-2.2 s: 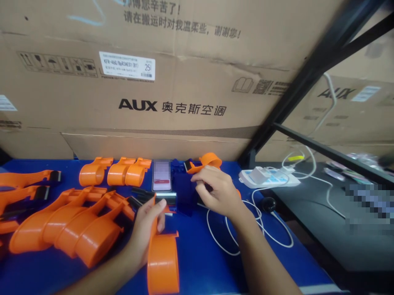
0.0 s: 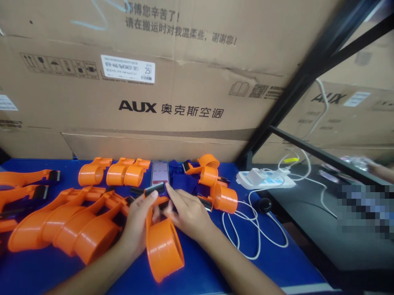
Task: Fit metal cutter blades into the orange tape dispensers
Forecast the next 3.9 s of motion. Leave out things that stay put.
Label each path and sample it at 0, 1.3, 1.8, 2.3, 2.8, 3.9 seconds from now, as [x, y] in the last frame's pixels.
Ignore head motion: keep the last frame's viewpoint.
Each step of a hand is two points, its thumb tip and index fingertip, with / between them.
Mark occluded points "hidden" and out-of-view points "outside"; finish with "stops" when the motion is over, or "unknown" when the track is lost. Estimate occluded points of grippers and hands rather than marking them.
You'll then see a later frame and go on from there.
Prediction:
orange tape dispenser: [162, 237] [159, 245] [159, 244] [160, 239] [148, 231] [149, 233]
black blade cover: [155, 189] [164, 199] [163, 198] [162, 194] hidden hidden
left hand: [158, 191]/[155, 210] [165, 199]/[161, 209] [165, 197]/[160, 207] [159, 189]/[159, 201] [146, 182]/[143, 202] [154, 186]/[150, 199]
right hand: [170, 201]/[165, 180] [188, 165]/[186, 162] [187, 164]/[185, 164] [167, 200]/[158, 189] [168, 210]/[168, 205] [187, 182]/[187, 187]

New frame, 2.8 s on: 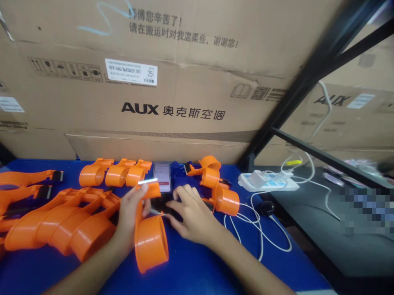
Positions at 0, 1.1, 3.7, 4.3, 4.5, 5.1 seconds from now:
orange tape dispenser: [150, 232] [151, 234] hidden [105, 222] stops
orange tape dispenser: [9, 225] [9, 225] hidden [169, 208] [162, 215] [160, 224]
black blade cover: hidden hidden hidden [181, 172] [171, 175] [161, 181]
left hand: [147, 183]/[145, 203] [156, 188]/[152, 200] unknown
right hand: [169, 212]/[170, 207] [189, 183]/[188, 188] [129, 222]/[129, 208] [177, 172]/[174, 166] [172, 184]/[173, 166] [172, 195]/[170, 202]

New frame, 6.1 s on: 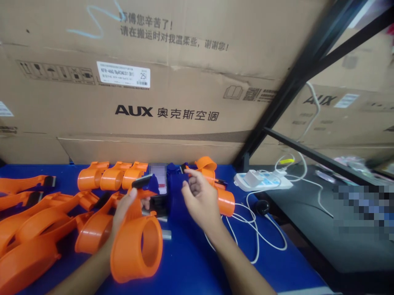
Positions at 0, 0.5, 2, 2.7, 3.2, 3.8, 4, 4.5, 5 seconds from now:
orange tape dispenser: [136, 238] [144, 238] [152, 237] [155, 243] [151, 247] [150, 249] [150, 249] [151, 245] [136, 239]
black blade cover: [142, 181] [150, 187] [148, 189] [149, 193] [152, 195] [153, 197] [153, 198] [152, 194] [168, 189]
left hand: [138, 187]/[144, 189] [148, 190]/[149, 196] [154, 188]/[154, 192] [158, 193]/[157, 198] [157, 193]/[157, 201] [158, 194]/[157, 201] [159, 194]/[157, 200] [154, 191]/[156, 197] [131, 180]/[145, 201]
right hand: [183, 183]/[182, 173] [185, 179]/[184, 174] [165, 201]/[158, 180] [165, 203]/[160, 190] [164, 205]/[161, 198] [181, 168]/[181, 174] [180, 168]/[179, 171] [159, 199]/[151, 187] [171, 192]/[168, 188]

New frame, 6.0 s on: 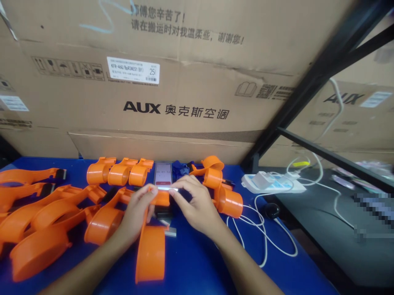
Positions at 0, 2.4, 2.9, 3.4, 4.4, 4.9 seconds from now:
orange tape dispenser: [151, 241] [147, 222] [117, 236] [99, 222] [87, 227] [87, 227]
orange tape dispenser: [25, 176] [18, 173] [1, 164] [4, 141] [177, 221] [173, 229]
orange tape dispenser: [17, 195] [12, 190] [2, 178] [9, 156] hidden [105, 255]
black blade cover: hidden [57, 162] [30, 153] [33, 122] [198, 181] [184, 179]
left hand: [157, 186]/[156, 198] [18, 180]/[23, 168] outside [0, 143]/outside unknown
right hand: [173, 188]/[171, 192] [154, 212]/[148, 201] [115, 234]/[120, 227] [92, 225]/[100, 216] [186, 185]/[183, 173] [176, 187]/[171, 183]

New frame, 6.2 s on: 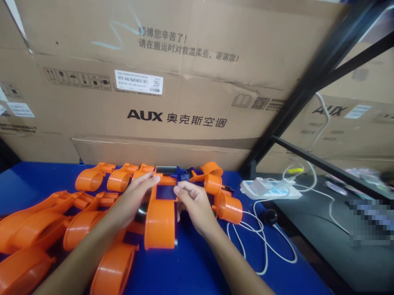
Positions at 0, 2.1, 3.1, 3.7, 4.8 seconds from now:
orange tape dispenser: [160, 215] hidden [159, 231] [157, 231] [164, 237]
black blade cover: [166, 170] hidden [162, 183] [160, 180] [160, 184]
right hand: [175, 186]/[175, 195] [191, 186]/[191, 176] [173, 196]/[171, 177] [173, 196]/[170, 175] [175, 198]/[169, 181]

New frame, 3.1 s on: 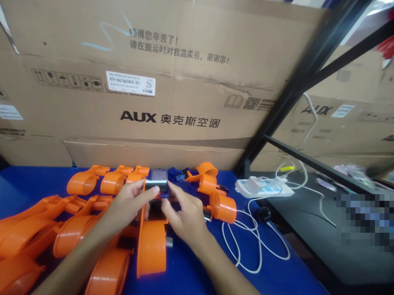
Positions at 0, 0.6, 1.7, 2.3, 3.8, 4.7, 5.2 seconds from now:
orange tape dispenser: [152, 234] [150, 233] [157, 239] [145, 241] [144, 241] [112, 233] [130, 235]
black blade cover: [156, 184] [153, 181] [153, 186] [151, 185] [152, 189] [168, 207] hidden
left hand: [157, 187]/[158, 193] [155, 182]/[156, 192] [160, 189]/[159, 195] [158, 187]/[154, 196] [158, 188]/[157, 191] [136, 167]/[145, 175] [146, 177]/[150, 181]
right hand: [167, 197]/[165, 178] [166, 197]/[163, 176] [168, 199]/[163, 182] [164, 201]/[162, 183] [194, 170]/[191, 169] [165, 209]/[164, 206] [165, 194]/[161, 190]

